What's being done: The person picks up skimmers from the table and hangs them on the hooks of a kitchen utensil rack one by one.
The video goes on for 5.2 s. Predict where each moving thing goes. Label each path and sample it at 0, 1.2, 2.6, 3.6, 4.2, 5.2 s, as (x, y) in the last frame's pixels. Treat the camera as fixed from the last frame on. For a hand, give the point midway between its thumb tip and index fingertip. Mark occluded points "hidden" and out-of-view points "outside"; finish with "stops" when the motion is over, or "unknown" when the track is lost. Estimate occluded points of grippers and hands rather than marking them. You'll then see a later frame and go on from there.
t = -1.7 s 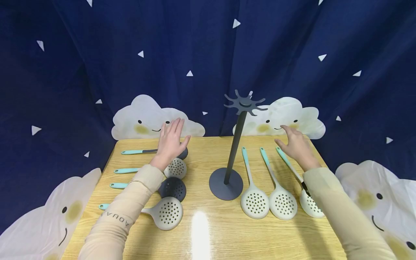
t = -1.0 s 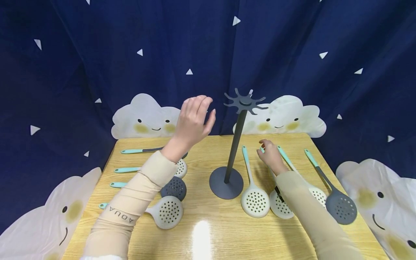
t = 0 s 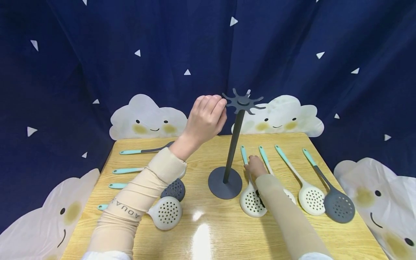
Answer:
white skimmer with mint handle: (250, 183) (249, 184) (260, 146) (262, 136) (260, 137) (250, 140)
right hand: (249, 162) (248, 166) (261, 133) (264, 127) (261, 129) (253, 131)

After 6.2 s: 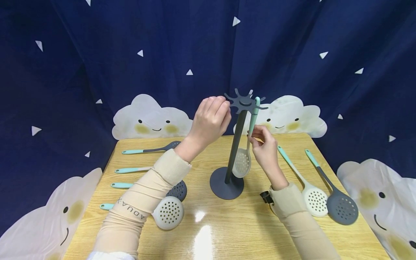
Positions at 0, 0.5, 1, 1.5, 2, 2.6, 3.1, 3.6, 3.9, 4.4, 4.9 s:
white skimmer with mint handle: (276, 187) (276, 187) (276, 187) (276, 187) (275, 184) (274, 183) (274, 178) (274, 166) (273, 158) (277, 149) (273, 145)
right hand: (252, 133) (255, 129) (267, 135) (273, 155) (273, 165) (272, 166) (271, 160) (273, 151) (274, 146) (278, 142) (276, 140)

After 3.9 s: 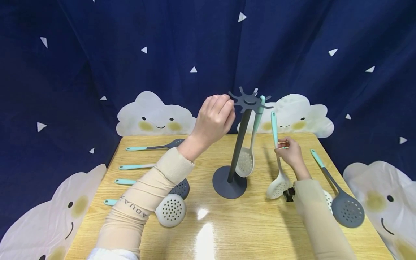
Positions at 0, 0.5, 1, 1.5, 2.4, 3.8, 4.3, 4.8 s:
white skimmer with mint handle: (278, 159) (282, 150) (279, 147) (273, 148) (265, 150) (256, 147) stops
right hand: (279, 146) (283, 142) (281, 140) (276, 142) (268, 144) (259, 144) (259, 143) (274, 136)

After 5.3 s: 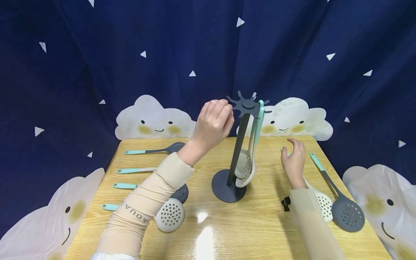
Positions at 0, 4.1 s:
white skimmer with mint handle: (310, 186) (283, 154)

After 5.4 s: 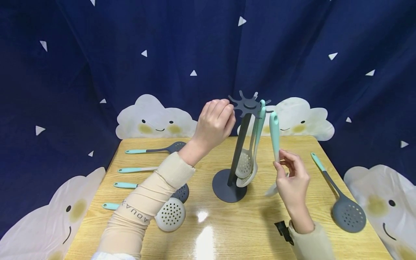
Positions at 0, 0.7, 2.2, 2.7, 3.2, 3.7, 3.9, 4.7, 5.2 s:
white skimmer with mint handle: (277, 160) (268, 164) (251, 160) (249, 158) (248, 156) stops
left hand: (233, 109) (233, 109) (233, 109) (233, 109) (233, 109) (232, 109) (232, 110) (223, 151) (223, 171)
right hand: (279, 156) (269, 159) (254, 157) (252, 156) (251, 154) (254, 153) (264, 155) (249, 181) (235, 188)

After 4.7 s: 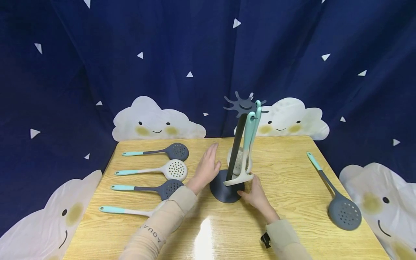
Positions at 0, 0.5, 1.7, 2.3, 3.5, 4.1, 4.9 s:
left hand: (220, 151) (220, 171) (221, 180) (222, 181) (221, 184) stops
right hand: (246, 181) (232, 188) (229, 188) unknown

